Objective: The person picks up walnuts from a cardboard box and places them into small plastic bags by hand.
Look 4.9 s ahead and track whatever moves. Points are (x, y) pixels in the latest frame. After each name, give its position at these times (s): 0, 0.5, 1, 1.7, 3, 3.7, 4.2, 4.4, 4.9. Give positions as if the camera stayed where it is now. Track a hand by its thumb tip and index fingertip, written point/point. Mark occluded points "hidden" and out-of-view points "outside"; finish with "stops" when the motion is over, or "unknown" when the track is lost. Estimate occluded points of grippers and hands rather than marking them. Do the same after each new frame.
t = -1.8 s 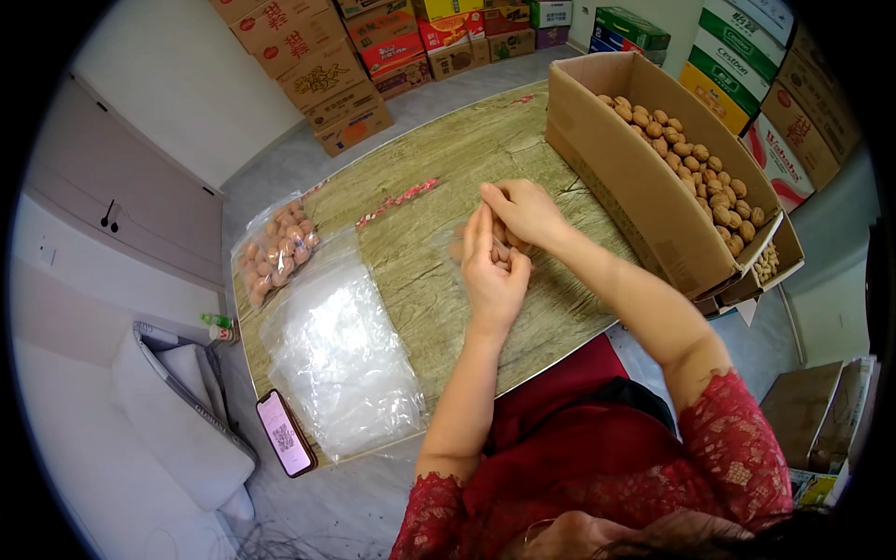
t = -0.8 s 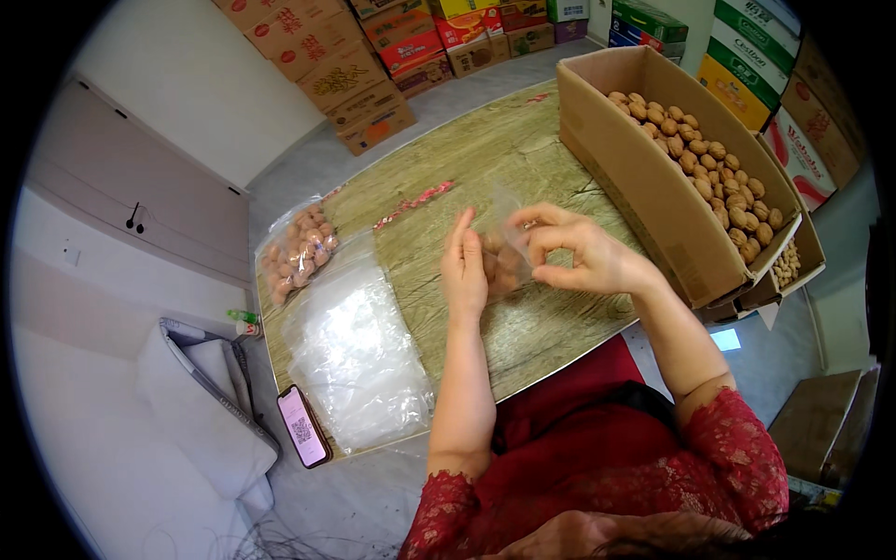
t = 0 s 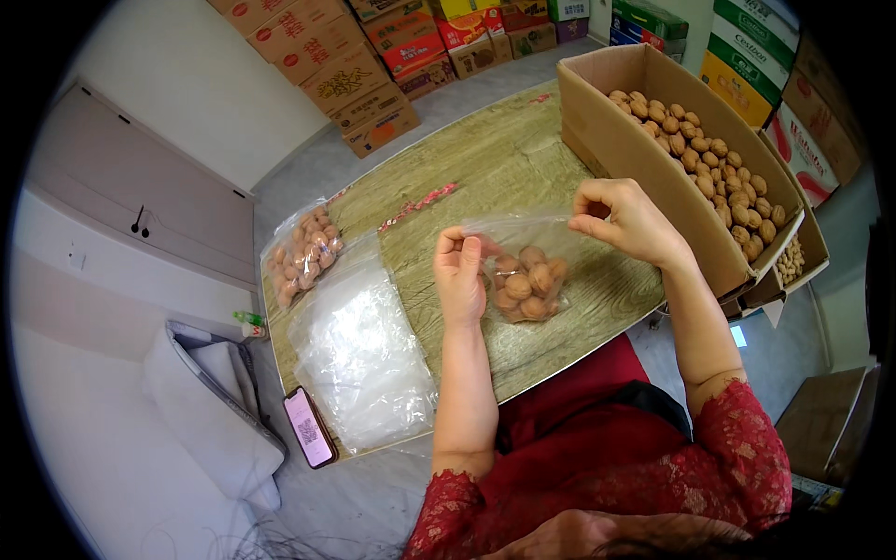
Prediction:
clear zip bag of walnuts: (525, 273) (527, 272) (527, 273) (525, 274) (526, 276) (527, 263) (526, 245) (430, 201) (336, 214)
left hand: (473, 238)/(475, 236) (461, 241)/(462, 242) (458, 240)/(458, 241) (469, 241)/(467, 241) (470, 244)/(468, 245) (527, 263)/(471, 214) (524, 243)/(463, 196) (424, 201)/(371, 174) (315, 222)/(287, 195)
right hand: (575, 226)/(588, 218) (577, 216)/(581, 216) (576, 223)/(585, 224) (552, 233)/(556, 218) (552, 230)/(555, 220) (571, 220)/(572, 205) (586, 281)/(581, 251) (586, 282)/(579, 259) (584, 285)/(578, 272)

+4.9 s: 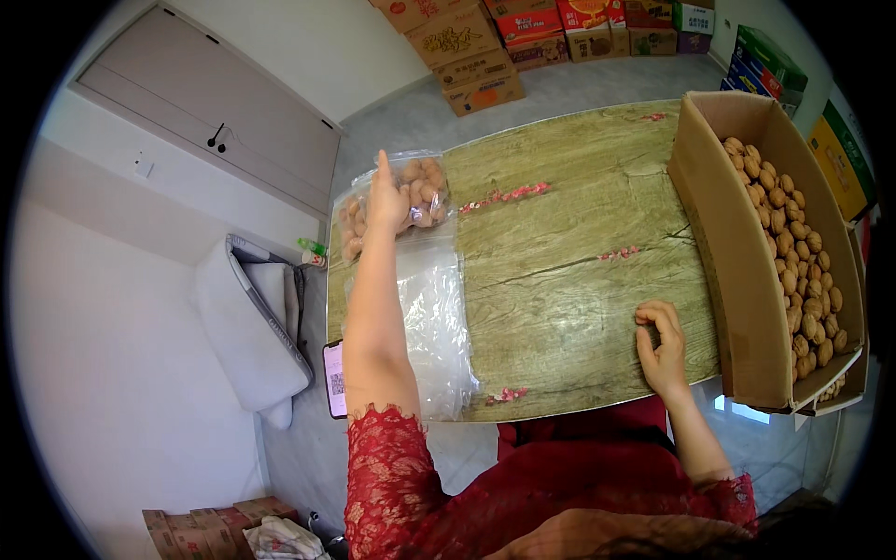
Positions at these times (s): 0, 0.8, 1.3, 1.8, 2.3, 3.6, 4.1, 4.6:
clear zip bag: (413, 315) (409, 313) (387, 305) (469, 256) (572, 277) (578, 279) (584, 255) (579, 252)
left hand: (400, 181)/(376, 149) (386, 265)/(379, 256) (365, 262)/(370, 242) (441, 238)/(456, 236) (529, 233)/(543, 236) (589, 276)/(592, 273) (596, 277)/(603, 259) (584, 268)/(592, 249)
right hand: (644, 331)/(642, 317) (640, 329)/(638, 320) (637, 328)/(636, 321) (616, 273)/(615, 247) (615, 277)/(606, 269) (641, 294)/(648, 279) (799, 338)/(812, 279) (784, 307)/(792, 285)

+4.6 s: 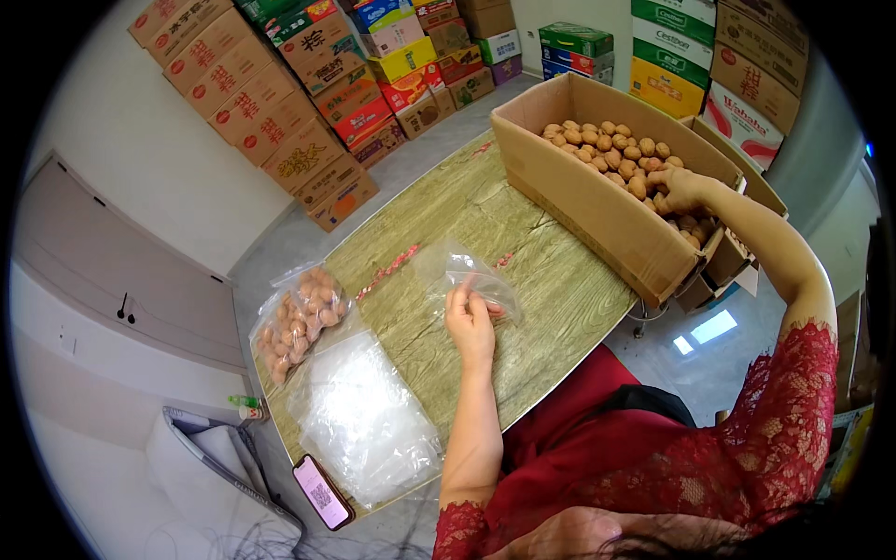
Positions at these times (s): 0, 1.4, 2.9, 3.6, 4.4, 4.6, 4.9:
clear zip bag: (463, 281) (462, 314) (476, 312) stops
first handful of walnuts: (661, 196) (527, 307) (494, 310) stops
second handful of walnuts: hidden hidden hidden hidden hidden (620, 177) (643, 155)
left hand: (475, 294)/(474, 275) (495, 298)/(493, 277) (477, 304)/(468, 271) (482, 300)/(454, 269) stops
right hand: (658, 214)/(656, 195) (515, 278)/(509, 277) (616, 216)/(598, 192) (612, 215)/(594, 196) (618, 211)/(604, 198) (620, 202)/(609, 187) (611, 182)/(603, 138)

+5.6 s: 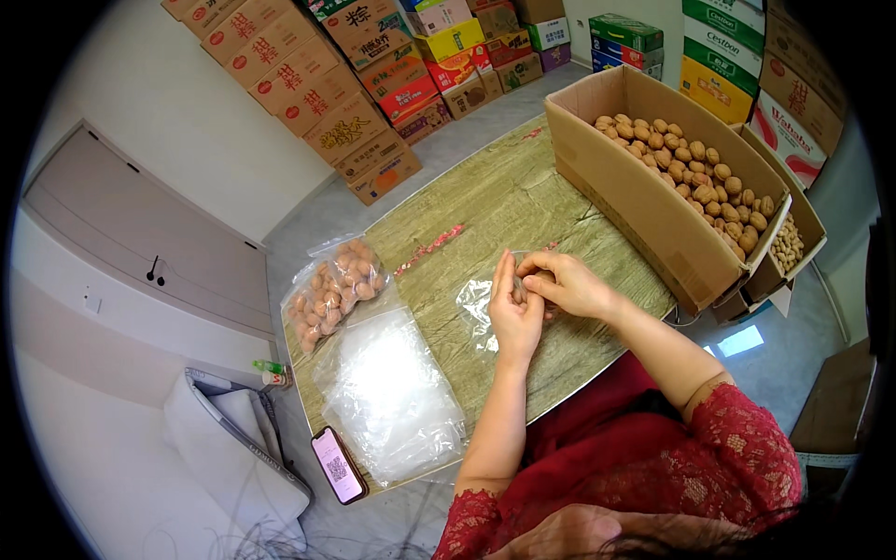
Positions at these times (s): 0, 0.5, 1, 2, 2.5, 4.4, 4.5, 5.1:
clear zip bag: (501, 302) (503, 302) (507, 294) (516, 288) stops
left hand: (530, 284)/(506, 252) (521, 288)/(494, 249) (511, 293)/(487, 253) (519, 293)/(506, 256) (514, 293)/(501, 257) (506, 289)/(487, 251) stops
right hand: (525, 283)/(522, 276) (505, 257)/(505, 253) (638, 211)/(634, 196) (653, 212)/(635, 182) (650, 199)/(652, 198) (711, 204)/(700, 166) (710, 209)/(697, 169) (684, 213)/(672, 166)

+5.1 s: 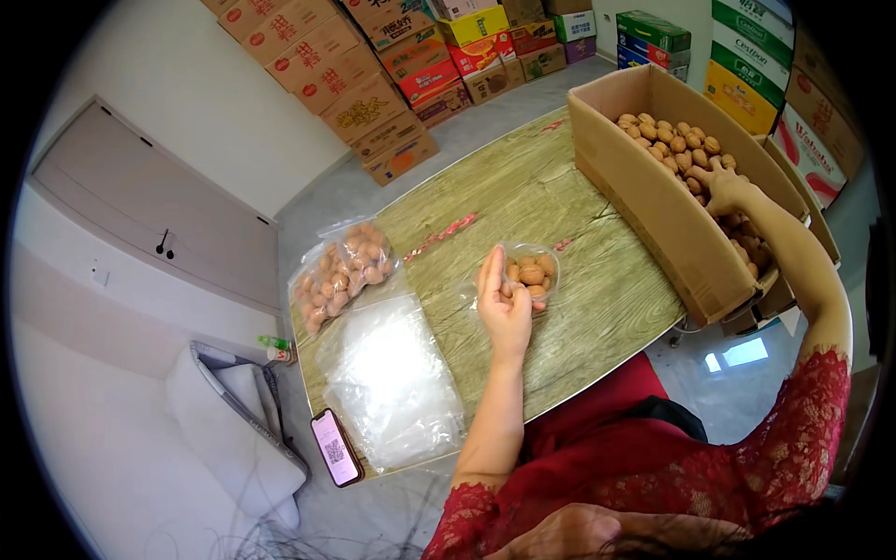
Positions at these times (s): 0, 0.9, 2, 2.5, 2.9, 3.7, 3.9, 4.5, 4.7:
clear zip bag: (525, 279) (524, 279) (528, 279) (508, 288) (495, 285) (499, 288) (513, 302) (534, 297) (533, 297)
third handful of walnuts: hidden (701, 195) (581, 246) (505, 254) hidden hidden hidden hidden hidden
left hand: (518, 289)/(501, 247) (514, 286)/(497, 246) (521, 282)/(502, 243) (520, 280)/(493, 243) (500, 276)/(467, 244) (463, 275)/(443, 248) (492, 265)/(499, 251) (482, 270)/(481, 270) (480, 274)/(476, 271)
right hand: (702, 222)/(694, 172) (688, 214)/(682, 186) (566, 259)/(564, 229) (485, 254)/(499, 247) (469, 230)/(478, 236) (539, 297)/(538, 289) (544, 316)/(540, 308) (574, 252)/(578, 246) (575, 236)/(576, 234)

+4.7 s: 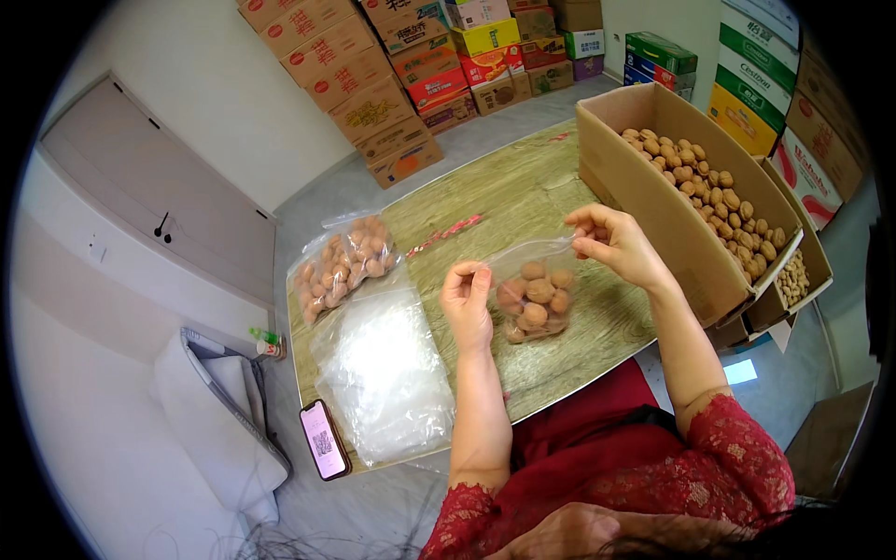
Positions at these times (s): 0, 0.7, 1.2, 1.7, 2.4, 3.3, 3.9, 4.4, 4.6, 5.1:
clear zip bag: (533, 294) (535, 294) (536, 307) (532, 307) (527, 300) (522, 298) (524, 298) (526, 298) (520, 300) (518, 309)
left hand: (484, 269)/(479, 267) (485, 271)/(481, 270) (498, 272)/(494, 274) (508, 266)/(505, 268) (481, 268)/(478, 268) (478, 271)/(472, 267) (480, 271)/(476, 269) (482, 271)/(477, 270) (473, 271)/(470, 272) (507, 267)/(503, 266)
right hand: (577, 237)/(577, 236) (578, 246)/(577, 231) (515, 268)/(519, 261) (533, 259)/(533, 257) (575, 238)/(577, 235) (560, 243)/(563, 239) (547, 247)/(552, 244) (530, 250)/(535, 248) (520, 253)/(525, 250) (515, 259)/(514, 255)

